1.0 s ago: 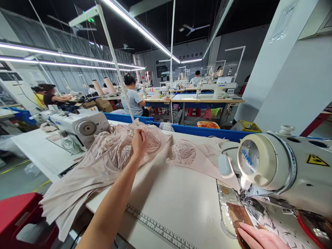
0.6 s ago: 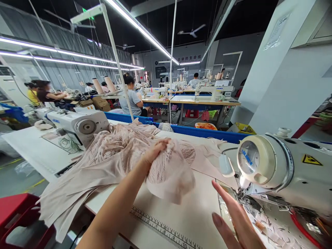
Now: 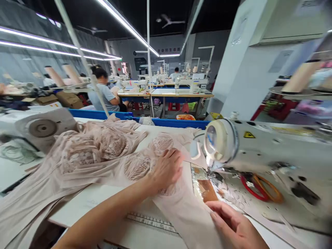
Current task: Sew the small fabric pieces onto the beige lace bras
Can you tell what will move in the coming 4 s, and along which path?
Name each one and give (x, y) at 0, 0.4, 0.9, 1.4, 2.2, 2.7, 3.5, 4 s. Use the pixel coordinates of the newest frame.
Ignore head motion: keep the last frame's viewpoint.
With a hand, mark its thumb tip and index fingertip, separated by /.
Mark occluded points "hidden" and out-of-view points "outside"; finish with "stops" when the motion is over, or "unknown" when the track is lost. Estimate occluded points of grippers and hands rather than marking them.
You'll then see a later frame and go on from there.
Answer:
beige lace bra: (150, 173) (148, 174) (145, 170) (145, 170) (146, 169) (147, 168) (148, 166) (148, 165)
left hand: (184, 170)/(186, 165) (196, 183)/(193, 188) (197, 186)/(201, 188) (200, 210)/(204, 190) (205, 198)/(205, 189) (207, 202)/(210, 198) (206, 188)/(208, 191) (203, 184)/(207, 187)
right hand: (212, 210)/(206, 209) (232, 215)/(224, 207) (226, 218)/(214, 216) (243, 223)/(221, 212) (241, 224)/(220, 207) (224, 208)/(214, 208) (222, 201)/(211, 192) (223, 202)/(209, 189)

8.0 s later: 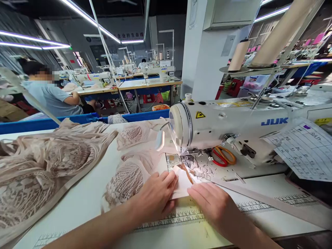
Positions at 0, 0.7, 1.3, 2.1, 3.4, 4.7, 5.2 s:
beige lace bra: (132, 166) (136, 162) (135, 162) (137, 159) (138, 151) (134, 145) (141, 135)
beige lace bra: (46, 169) (46, 169) (46, 169) (46, 169) (46, 169) (46, 169) (1, 181)
left hand: (173, 201)/(176, 185) (182, 188)/(184, 171) (182, 187)/(183, 168) (179, 182)/(182, 165) (176, 166)/(179, 167) (154, 156)/(154, 154) (70, 142)/(63, 140)
right hand: (200, 194)/(189, 195) (204, 189)/(191, 189) (205, 189)/(191, 188) (201, 185)/(190, 185) (194, 178)/(185, 174) (191, 186)/(181, 181) unknown

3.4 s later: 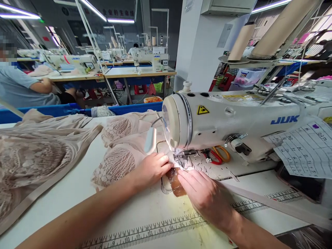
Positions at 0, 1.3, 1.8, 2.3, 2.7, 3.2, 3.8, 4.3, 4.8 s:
beige lace bra: (124, 151) (121, 142) (129, 131) stops
beige lace bra: (32, 163) (32, 163) outside outside (71, 206) (88, 198) (86, 198) (84, 197) (86, 192)
left hand: (169, 166)/(172, 166) (144, 154)/(145, 152) (31, 142)/(20, 139) (84, 164)/(95, 170) (127, 166)/(129, 164) (176, 188)/(166, 191) (164, 179)/(172, 174) (168, 198)/(173, 176) (170, 186)/(173, 171)
right hand: (189, 181)/(179, 176) (185, 190)/(175, 185) unknown

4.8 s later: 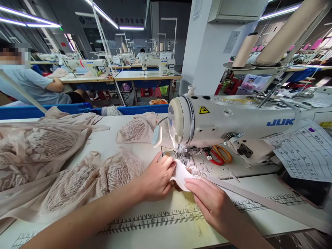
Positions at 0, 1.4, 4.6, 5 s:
beige lace bra: (100, 178) (103, 172) (133, 159) (126, 159)
left hand: (172, 180)/(176, 168) (172, 171)/(175, 172) (170, 140)/(172, 144) (161, 202)/(175, 188)
right hand: (200, 191)/(185, 187) (189, 181)/(179, 174) (170, 197)/(171, 198) (172, 204)/(164, 211)

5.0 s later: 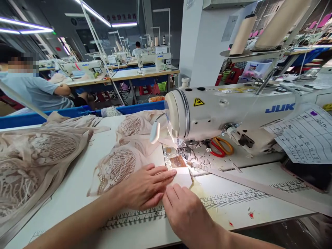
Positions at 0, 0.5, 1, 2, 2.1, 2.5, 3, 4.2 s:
beige lace bra: (127, 158) (131, 158) (130, 157) (132, 155) (132, 154) (132, 151) (131, 145) (143, 123)
left hand: (164, 196)/(177, 182) (172, 190)/(177, 173) (176, 181)/(181, 165) (176, 176)/(181, 159) (175, 174)/(180, 158) (178, 169)/(180, 168) (175, 161)/(176, 162) (152, 167)/(152, 166)
right hand: (174, 198)/(167, 204) (197, 183)/(187, 182) (202, 179)/(189, 178) (199, 178)/(188, 177) (197, 177)/(187, 176) (190, 170)/(183, 167) (190, 170)/(183, 167) (191, 174)/(181, 170)

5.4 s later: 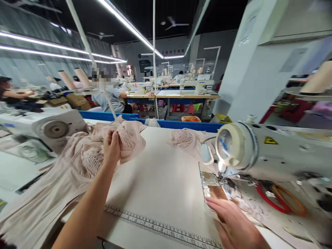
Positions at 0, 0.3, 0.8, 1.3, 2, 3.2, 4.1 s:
beige lace bra: (150, 177) (151, 186) (157, 173) (155, 169) (155, 168) (157, 166) (157, 164)

